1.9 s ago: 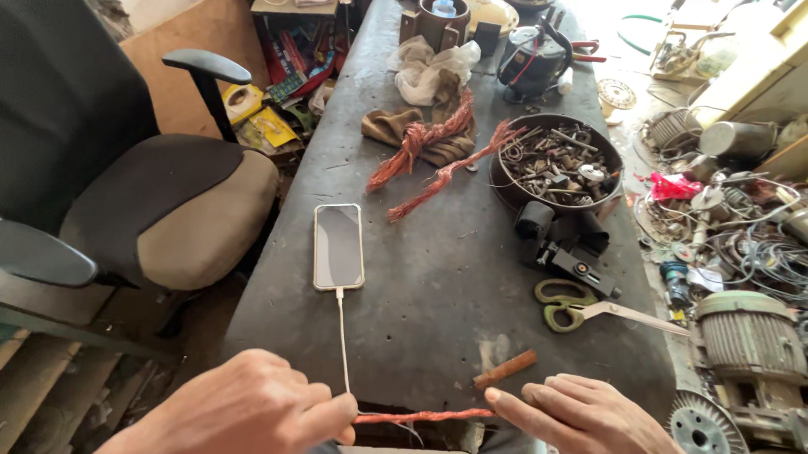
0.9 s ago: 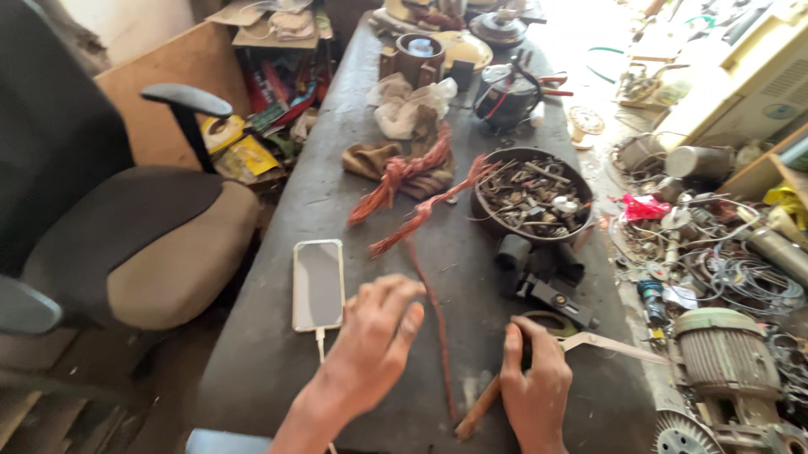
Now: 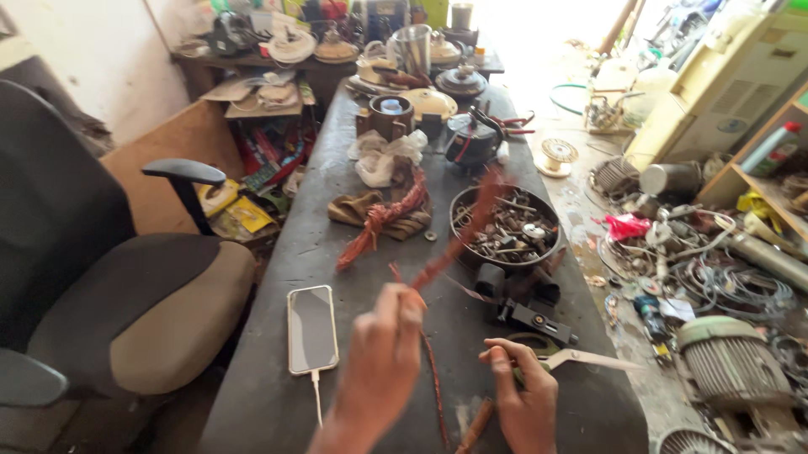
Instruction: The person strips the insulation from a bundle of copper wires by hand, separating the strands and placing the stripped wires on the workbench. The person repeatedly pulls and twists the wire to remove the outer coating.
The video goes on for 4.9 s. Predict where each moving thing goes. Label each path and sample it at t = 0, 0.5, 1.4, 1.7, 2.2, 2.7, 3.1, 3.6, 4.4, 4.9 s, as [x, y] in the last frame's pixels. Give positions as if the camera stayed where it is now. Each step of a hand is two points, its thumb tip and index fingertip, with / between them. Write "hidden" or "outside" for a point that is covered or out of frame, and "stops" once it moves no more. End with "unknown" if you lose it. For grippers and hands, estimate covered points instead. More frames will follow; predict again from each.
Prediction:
thick frayed copper wire bundle: [432, 270] [432, 300] [432, 348] [429, 341] [414, 338] [403, 340] [404, 336] [391, 334] [394, 341] [407, 349]
left hand: [411, 304]/[415, 310] [454, 402]/[478, 415] [428, 371]/[423, 354] [422, 362]/[421, 351] [401, 358]/[409, 354] [402, 360]/[397, 351] [398, 365]/[393, 348] [386, 364]/[379, 345] [385, 355]/[399, 363] [392, 368]/[423, 379]
right hand: [494, 347]/[489, 337] [523, 294]/[501, 328] [450, 326]/[453, 315] [461, 305]/[458, 308] [474, 303]/[477, 283] [463, 290]/[466, 278] [462, 291]/[470, 275] [482, 327]/[481, 290] [469, 360]/[469, 355] [513, 344]/[528, 310]

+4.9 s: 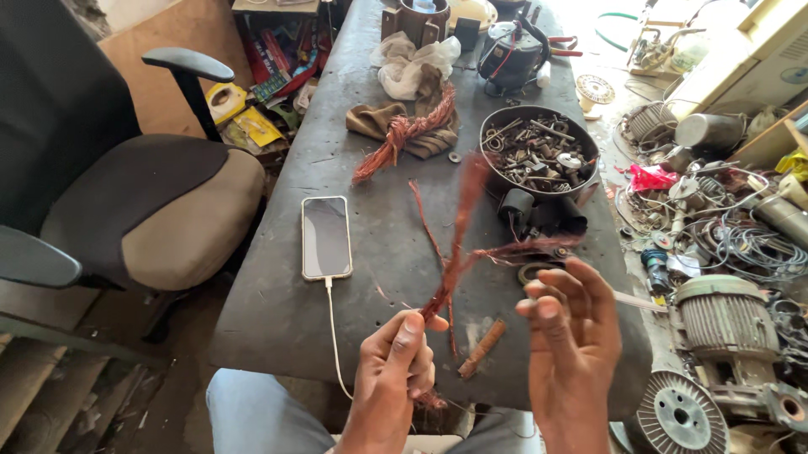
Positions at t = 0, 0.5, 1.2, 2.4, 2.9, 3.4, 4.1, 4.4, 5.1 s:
thick frayed copper wire bundle: [436, 303] [475, 308] [481, 240] [426, 248] [398, 290] [168, 338] [419, 132] [361, 144] [361, 144]
small bunch of copper strands: hidden hidden hidden [557, 298] [594, 306] [755, 405] [584, 358] [526, 342] [453, 350]
left hand: [413, 319]/[443, 334] [450, 320]/[462, 310] [487, 215]/[500, 238] [409, 205]/[432, 231] [365, 225]/[383, 251] [280, 234]/[322, 270] [428, 135]/[416, 94] [469, 330]/[466, 316] [459, 327]/[464, 335]
right hand: [551, 308]/[569, 273] [541, 248]/[526, 243] [530, 222]/[519, 218] [486, 271]/[484, 244] [676, 274]/[646, 279] outside [711, 345]/[688, 326] [513, 346]/[493, 342] [458, 374]/[454, 356]

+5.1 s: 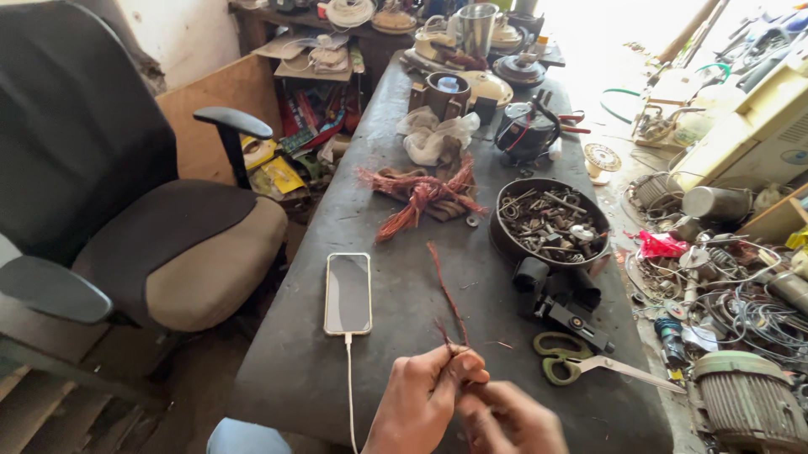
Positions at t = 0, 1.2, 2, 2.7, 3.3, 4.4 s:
left hand: [469, 353]/[473, 363] [465, 364]/[485, 395] [461, 364]/[493, 387] [459, 363]/[483, 392] [464, 364]/[473, 383] [467, 363]/[481, 382]
right hand: [465, 404]/[461, 387] [499, 365]/[486, 347] [483, 348]/[496, 311] [490, 349]/[493, 331] [496, 361]/[491, 331] [491, 348]/[507, 325]

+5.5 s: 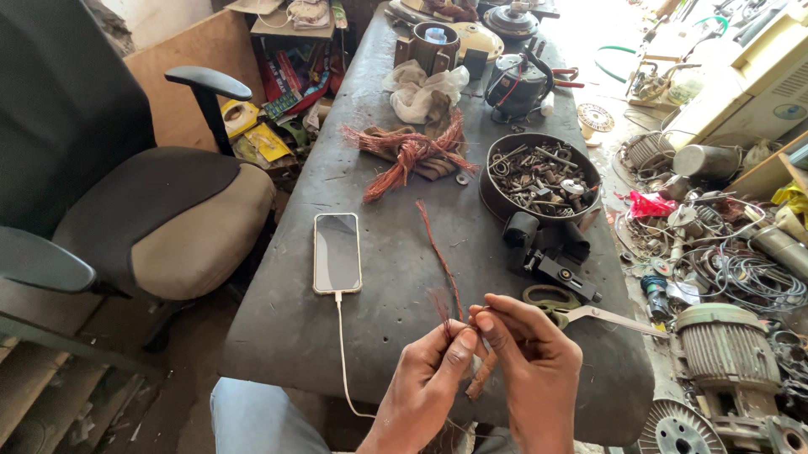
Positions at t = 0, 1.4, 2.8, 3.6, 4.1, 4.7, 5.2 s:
small bunch of copper strands: [452, 340] [447, 341] [444, 345] [437, 347] [437, 348] [453, 351] [440, 357]
left hand: [469, 334]/[478, 352] [463, 330]/[468, 343] [463, 336]/[469, 350] [457, 334]/[468, 346] [459, 335]/[474, 347] [470, 335]/[487, 362] [439, 317]/[484, 335]
right hand: [485, 321]/[490, 298] [488, 305]/[498, 286] [485, 317]/[492, 294] [479, 328]/[489, 296] [485, 322]/[492, 305] [516, 311]/[511, 309] [559, 290]/[557, 288]

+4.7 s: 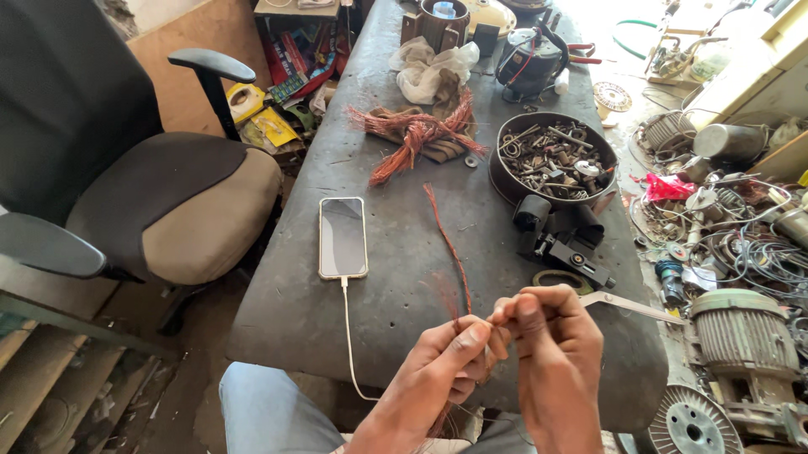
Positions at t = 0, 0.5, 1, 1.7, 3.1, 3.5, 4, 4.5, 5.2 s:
small bunch of copper strands: [462, 340] [448, 347] [454, 347] [434, 346] [489, 345] [456, 336] [422, 332] [462, 358] [475, 343]
left hand: [480, 325]/[497, 352] [448, 307]/[495, 325] [482, 350]/[507, 332] [440, 317]/[463, 294] [511, 325]/[511, 314] [489, 324]/[496, 347] [461, 312]/[463, 340] [501, 373]/[494, 398] [489, 325]/[491, 319]
right hand: [528, 301]/[523, 298] [574, 280]/[572, 277] [565, 269]/[561, 255] [530, 328]/[514, 325] [508, 345]/[506, 334] [487, 367]/[487, 366] [470, 394]/[474, 389] [512, 346]/[501, 323] [517, 322]/[499, 291]

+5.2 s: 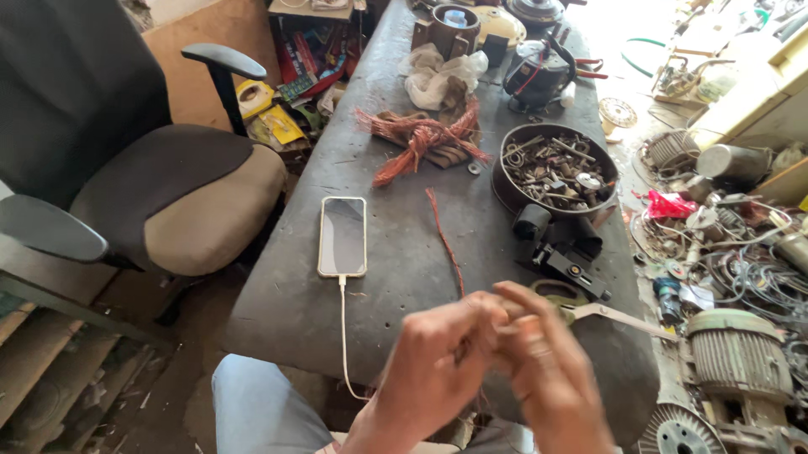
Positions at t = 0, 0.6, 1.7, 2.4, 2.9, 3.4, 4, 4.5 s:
small bunch of copper strands: [480, 340] [378, 250] [431, 276] [398, 256] [361, 210] [352, 212] [306, 265] [363, 290]
thin wisp of copper strands: hidden hidden hidden hidden [463, 330] [472, 357] [484, 265] [465, 291]
left hand: [495, 322]/[497, 316] [382, 213]/[372, 235] [439, 246]/[426, 264] [404, 224]/[403, 235] [387, 191]/[390, 219] [386, 195]/[395, 228] [287, 231]/[326, 237] [361, 258]/[376, 280]
right hand: [521, 322]/[503, 291] [500, 391]/[493, 383] [539, 383]/[567, 333] [473, 317]/[467, 305] [502, 380]/[501, 367] [501, 386]/[500, 373] [497, 289]/[501, 283] [471, 302]/[477, 298]

